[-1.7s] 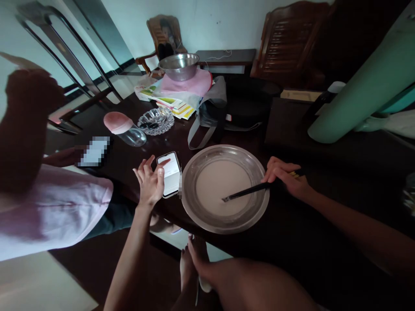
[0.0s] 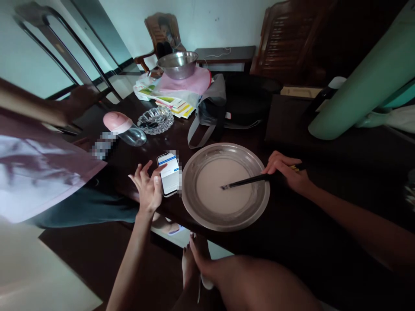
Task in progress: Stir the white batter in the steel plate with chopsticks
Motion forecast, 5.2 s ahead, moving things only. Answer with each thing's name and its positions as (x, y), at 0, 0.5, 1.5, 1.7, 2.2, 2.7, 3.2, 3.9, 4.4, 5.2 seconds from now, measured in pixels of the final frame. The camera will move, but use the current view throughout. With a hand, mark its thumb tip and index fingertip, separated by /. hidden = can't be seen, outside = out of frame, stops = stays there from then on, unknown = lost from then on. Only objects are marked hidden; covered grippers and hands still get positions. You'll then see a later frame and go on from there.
left hand: (157, 176)/(164, 166) (160, 181)/(168, 169) (155, 181)/(166, 171) (157, 185)/(169, 178) (152, 184)/(164, 172) (163, 165)/(168, 160) (166, 176)/(174, 170) (155, 187)/(163, 184) (157, 185)/(163, 183) (161, 183)/(166, 181)

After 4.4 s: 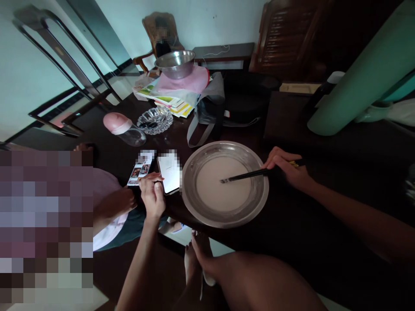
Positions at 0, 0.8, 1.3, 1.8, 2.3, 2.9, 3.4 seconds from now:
black chopsticks: (261, 172) (258, 180) (261, 182) (262, 175) (257, 182) (259, 180) (263, 168)
smartphone with light-edged case: (169, 172) (169, 172) (170, 172) (169, 170) (162, 171) (141, 176) hidden
left hand: (157, 184)/(163, 182) (162, 182)/(166, 180) (172, 185)/(163, 179) (178, 180)/(162, 172) (171, 187)/(153, 172) (148, 187)/(133, 175) unknown

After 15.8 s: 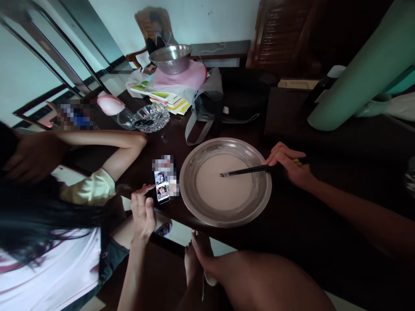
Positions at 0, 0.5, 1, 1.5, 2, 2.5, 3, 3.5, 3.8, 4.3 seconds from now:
black chopsticks: (263, 168) (260, 177) (262, 171) (261, 179) (262, 170) (263, 177) (261, 172) (264, 177) (265, 174) (260, 177)

